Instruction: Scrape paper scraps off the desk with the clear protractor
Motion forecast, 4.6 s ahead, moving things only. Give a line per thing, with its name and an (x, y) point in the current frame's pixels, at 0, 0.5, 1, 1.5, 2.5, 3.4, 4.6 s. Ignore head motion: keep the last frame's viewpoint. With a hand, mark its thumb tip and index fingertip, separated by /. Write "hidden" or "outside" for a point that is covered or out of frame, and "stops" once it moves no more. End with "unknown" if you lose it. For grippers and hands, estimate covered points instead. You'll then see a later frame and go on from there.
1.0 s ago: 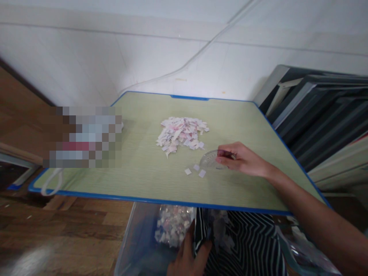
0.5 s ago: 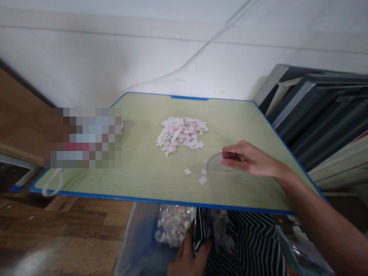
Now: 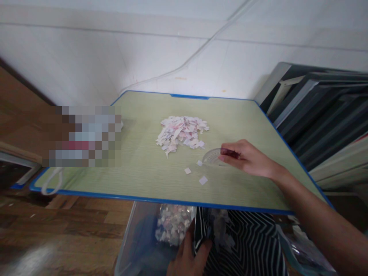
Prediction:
clear plastic protractor: (214, 158) (220, 167) (218, 162) (235, 186) (220, 157) (231, 174) (202, 170)
square white paper scrap: (203, 180) (207, 178) (215, 181) (227, 207) hidden hidden hidden
square white paper scrap: (200, 163) (204, 168) (206, 172) hidden hidden hidden hidden
right hand: (217, 158)/(229, 163) (222, 167)/(237, 171) (221, 162)/(235, 165) (236, 186)/(251, 182) (220, 157)/(234, 161) (230, 175)/(245, 176) (204, 171)/(218, 177)

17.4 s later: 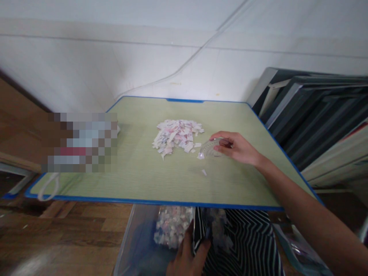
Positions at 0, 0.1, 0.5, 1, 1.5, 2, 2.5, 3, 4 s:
clear plastic protractor: (211, 149) (212, 150) (217, 156) (219, 175) (226, 184) (219, 181) (227, 183) (222, 182) (233, 166)
torn white paper scrap: (201, 156) (202, 158) (207, 166) (215, 188) (229, 205) hidden hidden hidden hidden
thin paper sliver: (204, 172) (204, 172) (204, 172) (210, 193) (215, 199) (215, 201) (215, 202) (217, 203) hidden
right hand: (213, 148)/(209, 143) (214, 149)/(210, 145) (217, 155)/(211, 150) (221, 173)/(213, 169) (228, 187)/(219, 184) (221, 180)/(212, 176) (228, 182)/(219, 177) (223, 183)/(213, 177) (235, 164)/(230, 159)

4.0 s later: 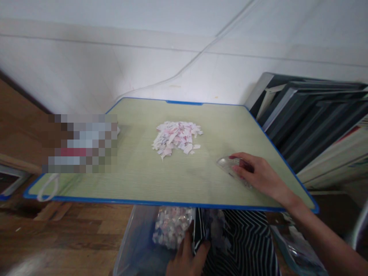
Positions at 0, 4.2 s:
clear plastic protractor: (231, 168) (217, 169)
right hand: (233, 165)/(228, 161) (215, 165)/(205, 162)

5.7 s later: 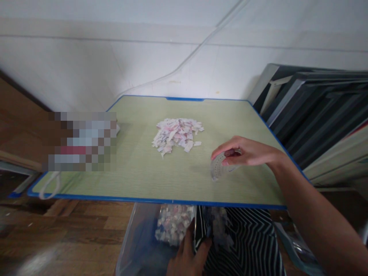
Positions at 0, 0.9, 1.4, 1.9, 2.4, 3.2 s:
clear plastic protractor: (221, 166) (224, 167) (236, 187) (227, 162) (211, 169) (188, 180)
left hand: (192, 271)/(210, 241) (190, 274)/(208, 241) outside/(208, 240) outside/(209, 241) (189, 275)/(209, 241) (193, 271)/(210, 241)
right hand: (220, 163)/(210, 161) (223, 165)/(212, 162) (234, 187)/(222, 185) (226, 161)/(216, 157) (211, 170)/(201, 165) (188, 179)/(180, 174)

